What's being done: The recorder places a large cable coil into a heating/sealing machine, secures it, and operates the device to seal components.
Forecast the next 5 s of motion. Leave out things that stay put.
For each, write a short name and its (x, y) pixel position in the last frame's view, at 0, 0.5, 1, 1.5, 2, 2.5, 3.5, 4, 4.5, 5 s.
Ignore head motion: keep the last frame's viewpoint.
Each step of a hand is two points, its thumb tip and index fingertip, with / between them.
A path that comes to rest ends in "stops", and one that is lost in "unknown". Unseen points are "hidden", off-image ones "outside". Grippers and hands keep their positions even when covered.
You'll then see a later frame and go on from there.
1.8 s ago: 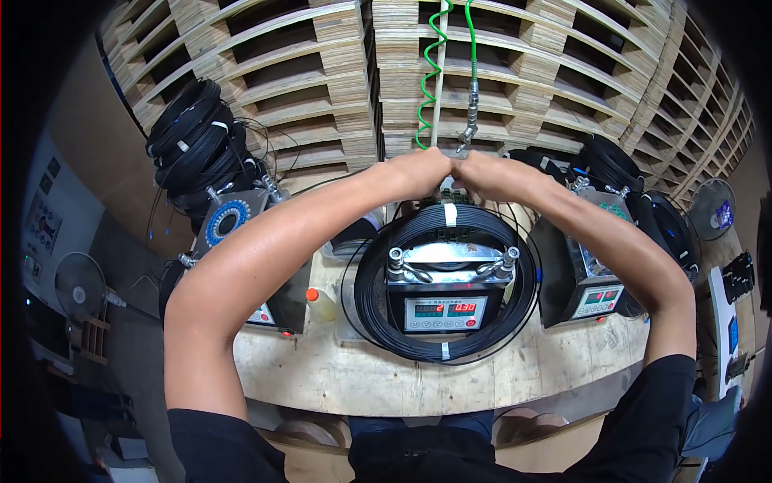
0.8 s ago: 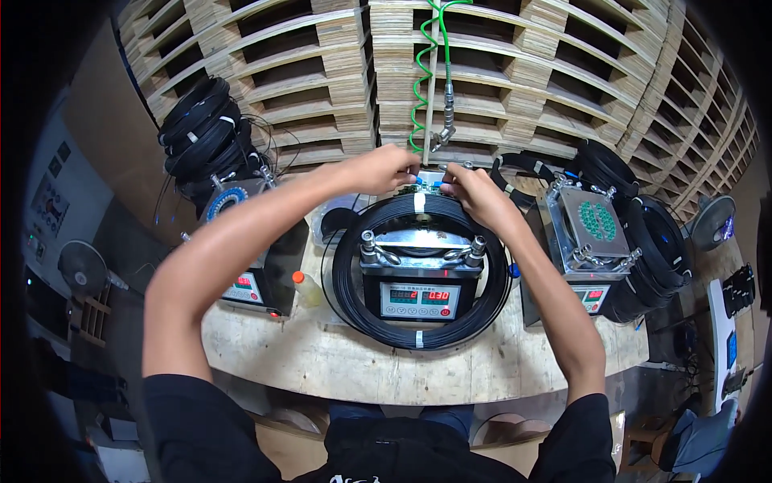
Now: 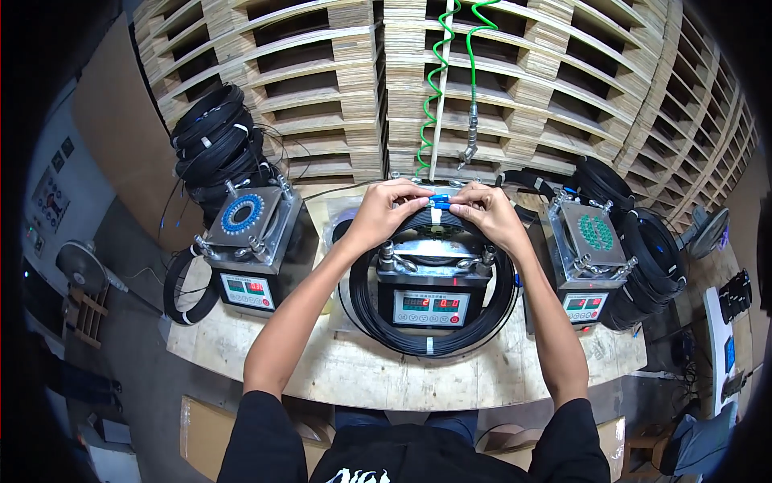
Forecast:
black cable coil with blue connectors: (432, 281) (431, 279) (433, 278) (432, 269) (420, 356) (405, 398) (404, 401) (406, 398) stops
square metal fixture plate with green sockets: (437, 232) (437, 232) (437, 232) (437, 232) (437, 232) (437, 232) (437, 232) (437, 232) (437, 232) (434, 216)
left hand: (426, 201)/(431, 193) (429, 204)/(433, 196) (435, 227)/(435, 194) (429, 207)/(431, 185) (418, 276)/(416, 244) (405, 348)/(404, 331) (403, 351)/(400, 335) (402, 347)/(398, 333) (374, 298)/(375, 292) (396, 217)/(393, 207)
right hand: (451, 211)/(449, 201) (452, 211)/(442, 192) (450, 234)/(446, 195) (461, 211)/(448, 176) (448, 277)/(430, 239) (410, 348)/(407, 323) (411, 349)/(417, 334) (415, 347)/(419, 334) (462, 324)/(456, 313) (472, 215)/(469, 213)

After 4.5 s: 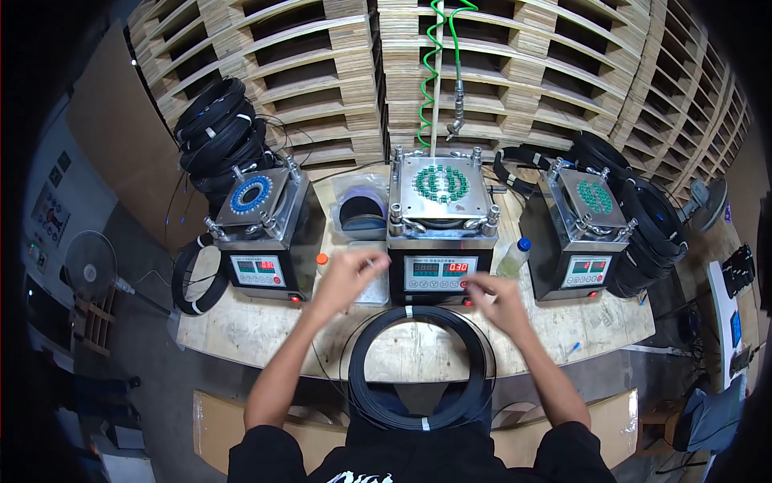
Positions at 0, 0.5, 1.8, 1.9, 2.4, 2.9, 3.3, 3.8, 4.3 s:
square metal fixture plate with green sockets: (442, 185) (436, 185) (405, 134) (404, 136) (392, 137) (402, 139) (393, 141) stops
metal spray gun on green hose: (457, 122) (457, 122) (457, 122) (457, 122) (457, 122) (457, 122) (470, 101) (512, 212) (511, 195)
left hand: (383, 265)/(383, 261) (399, 189)/(395, 182) (388, 170)/(386, 162) (388, 175)/(387, 165) (387, 178)/(385, 167) (386, 181)/(385, 169) (385, 179)/(383, 169) (386, 169)/(372, 177) (387, 172)/(370, 180)
right hand: (470, 287)/(464, 277) (472, 185)/(469, 184) (436, 140)/(424, 102) (438, 145)/(421, 107) (428, 146)/(406, 113) (460, 120)/(464, 100) (464, 93)/(470, 88) (499, 187)/(502, 157) (502, 166)/(508, 155)

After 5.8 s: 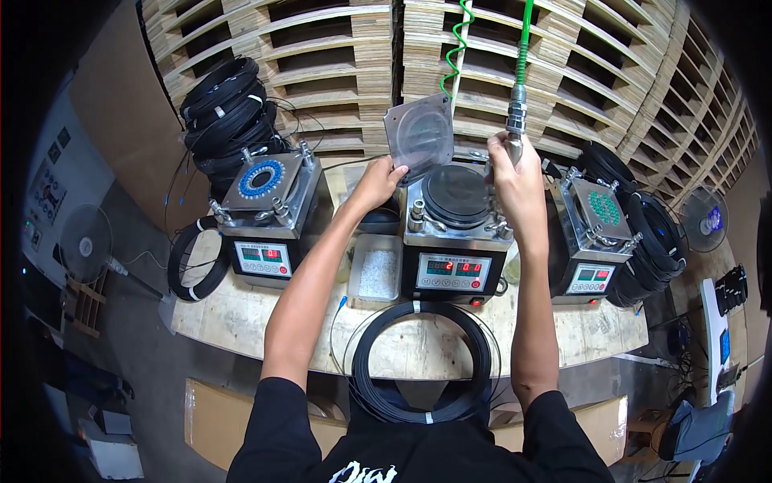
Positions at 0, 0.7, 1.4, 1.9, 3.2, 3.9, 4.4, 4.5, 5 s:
metal spray gun on green hose: (507, 157) (458, 96) (524, 176) (558, 226) (540, 163) (571, 195) (577, 196) (577, 197) (548, 175)
round dark polishing film: (457, 192) (457, 192) (457, 192) (457, 192) (440, 153) (464, 193) stops
left hand: (408, 168)/(393, 174) (411, 167)/(392, 176) (406, 169)/(388, 178) (444, 185)/(437, 168) (437, 174)/(431, 167) (444, 208)/(446, 198) (447, 210)/(446, 192) (447, 209)/(446, 191) (394, 157)/(383, 156)
right hand: (490, 141)/(489, 149) (453, 76)/(454, 89) (502, 155)/(503, 164) (548, 197)/(536, 195) (516, 130)/(513, 135) (557, 165)/(544, 169) (569, 167)/(553, 172) (569, 168)/(554, 172) (534, 148)/(527, 159)

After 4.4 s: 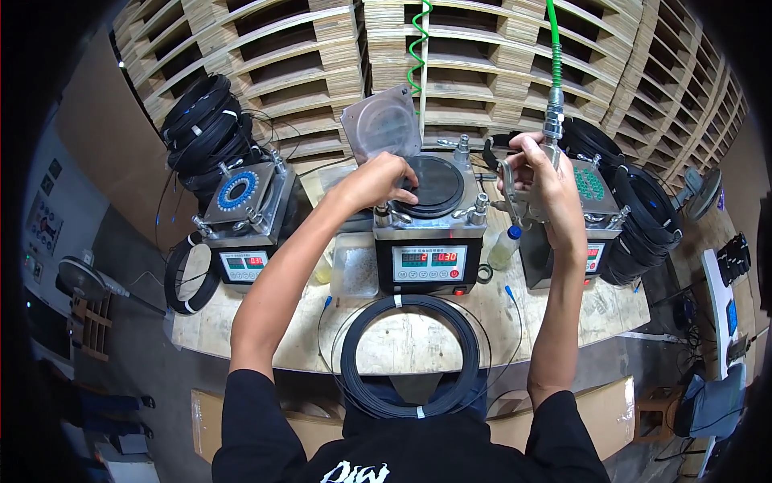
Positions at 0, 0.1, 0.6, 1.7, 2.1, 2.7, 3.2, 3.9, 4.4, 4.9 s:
metal spray gun on green hose: (531, 169) (532, 171) (499, 151) (442, 105) stops
plastic bottle with blue cap: (504, 248) (504, 248) (504, 248) (504, 248) (504, 248) (507, 247) (509, 191) (424, 163) (435, 173) (441, 161)
left hand: (415, 201)/(413, 183) (415, 200)/(413, 183) (357, 155)/(347, 155) (364, 175)/(360, 173) (367, 173)/(364, 173) (361, 167)/(355, 168) (368, 167)/(359, 162) (371, 167)/(358, 171) stops
right hand: (526, 140)/(512, 148) (527, 141)/(513, 149) (488, 126)/(485, 138) (434, 102)/(445, 99) (458, 104)/(464, 96) (498, 258)/(519, 246) (503, 214)/(518, 184) (440, 141)/(424, 140) (440, 151)/(440, 150) (467, 147)/(445, 141)

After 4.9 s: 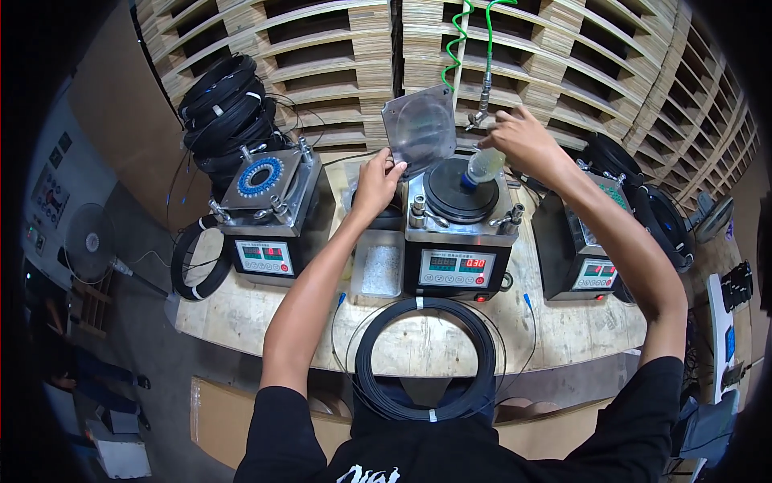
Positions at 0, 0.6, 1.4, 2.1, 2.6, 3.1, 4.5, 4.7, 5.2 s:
square metal fixture plate with green sockets: (420, 128) (423, 126) (421, 128) (453, 133) (462, 167) (464, 177) stops
plastic bottle with blue cap: (484, 167) (544, 225) (529, 252) stops
left hand: (406, 163)/(395, 164) (401, 164)/(395, 160) (407, 166)/(403, 159) (427, 174)/(423, 146) (423, 173)/(417, 156) (423, 180)/(420, 169) (347, 306)/(348, 303) (379, 299)/(379, 297) (385, 303)/(382, 301)
right hand: (506, 154)/(485, 146) (531, 229)/(546, 215) (506, 116)/(495, 113) (473, 105)/(476, 111) (503, 171)/(503, 151) (499, 183)/(495, 171) (512, 310)/(514, 309) (482, 306)/(486, 302) (471, 308)/(475, 304)

